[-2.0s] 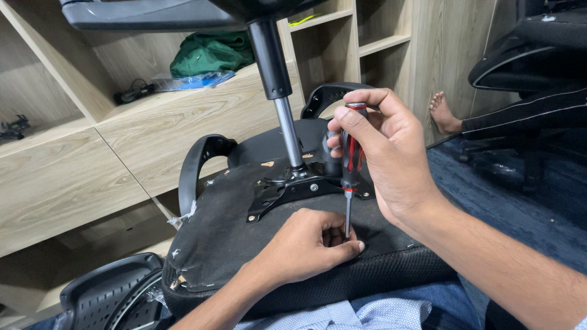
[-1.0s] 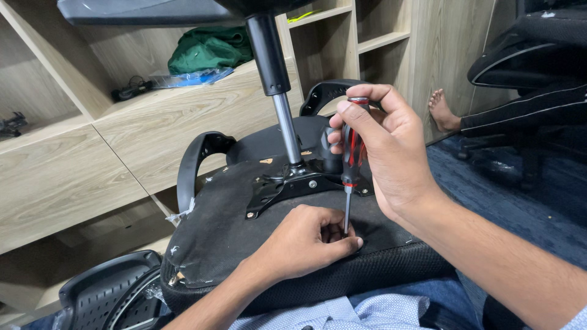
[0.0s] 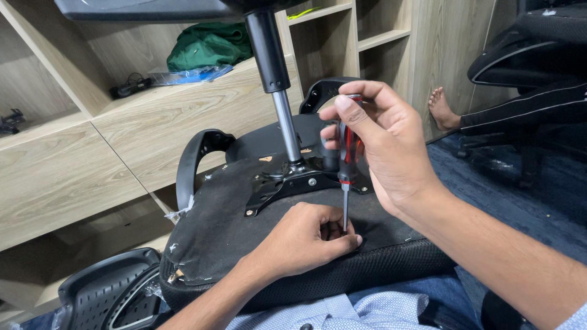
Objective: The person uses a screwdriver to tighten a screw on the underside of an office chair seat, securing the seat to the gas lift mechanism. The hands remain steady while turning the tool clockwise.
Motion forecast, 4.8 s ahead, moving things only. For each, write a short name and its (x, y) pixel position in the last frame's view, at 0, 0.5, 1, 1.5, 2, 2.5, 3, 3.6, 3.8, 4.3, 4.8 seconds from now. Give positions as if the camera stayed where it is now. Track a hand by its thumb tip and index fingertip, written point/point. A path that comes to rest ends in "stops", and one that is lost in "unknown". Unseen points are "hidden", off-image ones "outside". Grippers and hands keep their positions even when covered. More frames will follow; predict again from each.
right hand: (344, 99)/(338, 94) (335, 107)/(334, 96) (358, 95)/(340, 93) (362, 96)/(343, 92) (360, 96)/(342, 92) (354, 101)/(345, 94) (352, 100)/(345, 92) (337, 106)/(341, 93) (342, 101)/(337, 92) (348, 101)/(345, 94) (351, 95)/(339, 91)

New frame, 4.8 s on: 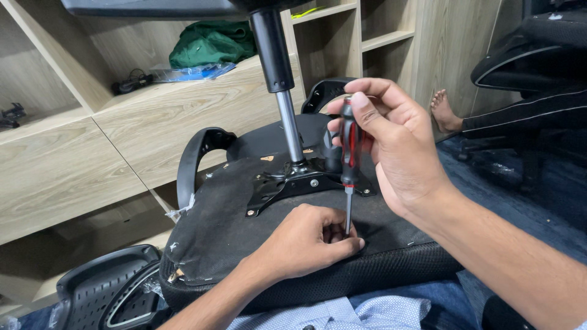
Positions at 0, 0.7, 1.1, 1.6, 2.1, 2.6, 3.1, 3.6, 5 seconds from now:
red and black screwdriver: (350, 164) (351, 165) (349, 164) (349, 164) (349, 163) (322, 179) (321, 182) (321, 182) (339, 169)
right hand: (358, 96)/(346, 93) (350, 104)/(348, 96) (349, 104)/(345, 96) (351, 102)/(347, 94) (351, 101)/(346, 93) (300, 138)/(296, 121) (296, 144)/(289, 128) (295, 143)/(292, 129) (324, 117)/(324, 105)

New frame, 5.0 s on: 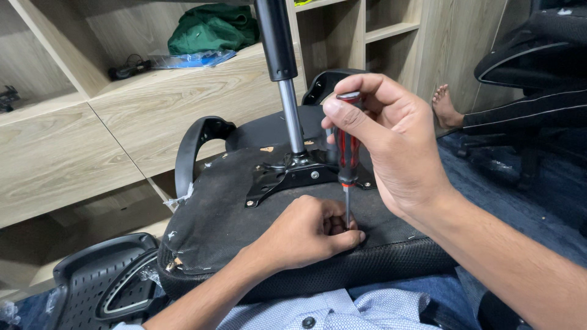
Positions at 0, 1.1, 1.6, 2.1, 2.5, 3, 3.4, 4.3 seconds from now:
red and black screwdriver: (348, 160) (338, 166) (325, 186) (318, 166) (334, 181) (345, 160) (349, 161) (341, 161)
left hand: (360, 240)/(347, 238) (359, 240)/(344, 238) (359, 237)/(347, 237) (361, 236)/(353, 223) (361, 239)/(346, 239) stops
right hand: (334, 105)/(333, 94) (324, 113)/(313, 102) (298, 151)/(291, 130) (277, 173)/(282, 139) (303, 139)/(303, 116) (338, 104)/(339, 96) (338, 102)/(344, 91) (336, 98)/(328, 95)

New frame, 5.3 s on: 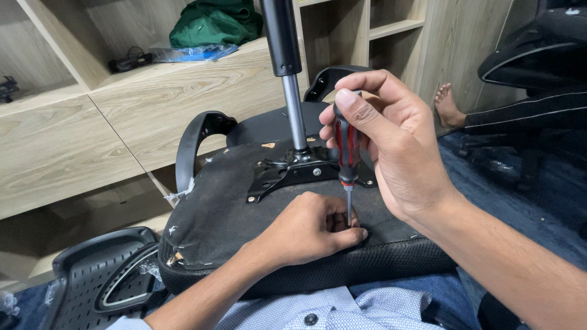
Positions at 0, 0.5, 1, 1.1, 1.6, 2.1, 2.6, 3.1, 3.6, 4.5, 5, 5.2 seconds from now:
red and black screwdriver: (348, 159) (349, 159) (349, 157) (349, 158) (347, 158) (345, 159) (336, 166) (337, 166) (337, 166) (326, 144) (350, 157) (356, 155)
right hand: (348, 97)/(336, 96) (348, 96)/(337, 96) (350, 93)/(339, 91) (351, 94)/(340, 92) (348, 96)/(336, 91) (346, 96)/(334, 88) (324, 118)/(313, 99) (325, 118)/(314, 100) (327, 117)/(315, 99) (303, 148)/(306, 105) (340, 98)/(342, 86) (360, 83)/(351, 81)

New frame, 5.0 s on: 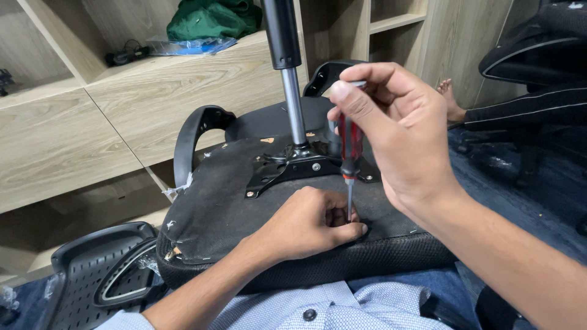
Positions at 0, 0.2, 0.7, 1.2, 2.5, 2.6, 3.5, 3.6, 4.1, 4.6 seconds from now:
red and black screwdriver: (351, 152) (357, 150) (357, 150) (358, 150) (361, 147) (361, 147) (362, 148) (362, 148) (364, 148) (371, 147)
right hand: (341, 91)/(343, 79) (361, 76)/(352, 75) (369, 76)/(352, 80) (369, 75)/(352, 81) (374, 74)/(358, 78) (373, 74)/(359, 77) (377, 73)/(361, 77) (375, 74)/(360, 76) (380, 73)/(366, 75) (390, 75)/(381, 73)

